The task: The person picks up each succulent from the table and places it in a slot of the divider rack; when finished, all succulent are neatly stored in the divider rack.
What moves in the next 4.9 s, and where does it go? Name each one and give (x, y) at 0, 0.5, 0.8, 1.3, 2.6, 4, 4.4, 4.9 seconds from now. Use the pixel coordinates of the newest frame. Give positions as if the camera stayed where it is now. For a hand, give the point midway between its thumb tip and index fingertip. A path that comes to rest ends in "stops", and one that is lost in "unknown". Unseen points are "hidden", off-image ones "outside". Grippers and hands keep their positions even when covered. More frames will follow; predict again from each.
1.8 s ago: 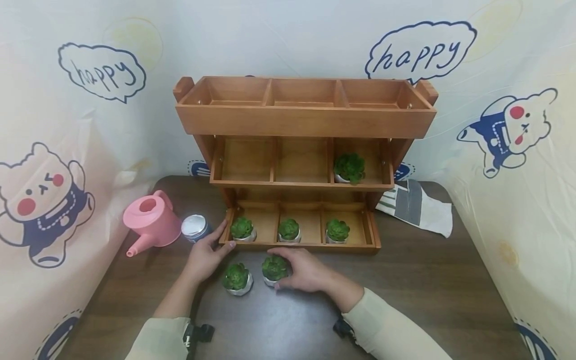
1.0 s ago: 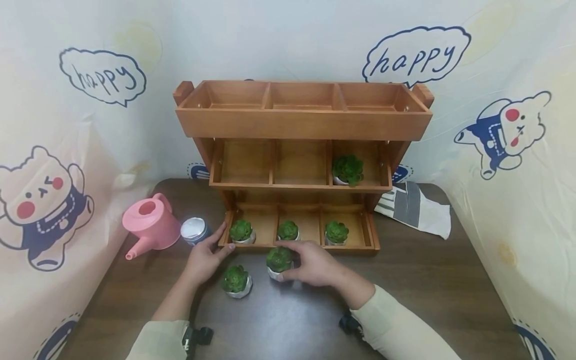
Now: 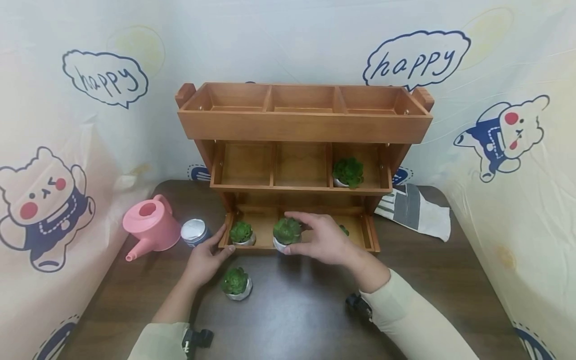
green succulent in white pot: (287, 234) (287, 224) (288, 214) (288, 198) (288, 169) stops
right hand: (276, 233) (276, 221) (277, 212) (277, 197) (277, 166) (278, 169) (284, 172) (293, 181)

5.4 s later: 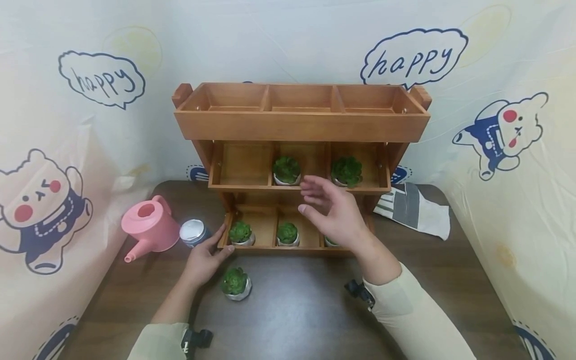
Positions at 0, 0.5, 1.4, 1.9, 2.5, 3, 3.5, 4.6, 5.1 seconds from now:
green succulent in white pot: (236, 284) (236, 284) (236, 284) (236, 284) (236, 284) (236, 284) (236, 284) (234, 261) (229, 242)
right hand: (292, 194) (283, 211) (258, 240) (242, 262) (228, 282) (225, 284) (225, 285) (224, 258) (219, 239)

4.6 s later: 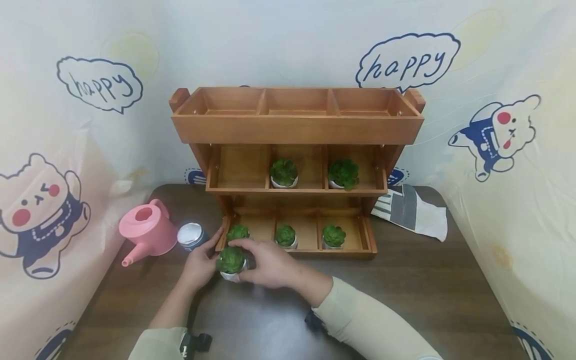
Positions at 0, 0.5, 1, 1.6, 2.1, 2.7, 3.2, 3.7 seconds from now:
green succulent in white pot: (231, 264) (226, 244) (224, 222) (219, 195) (217, 177) (220, 173) (222, 173) (227, 174)
right hand: (221, 261) (216, 242) (214, 220) (210, 194) (209, 174) (212, 170) (216, 173) (223, 177)

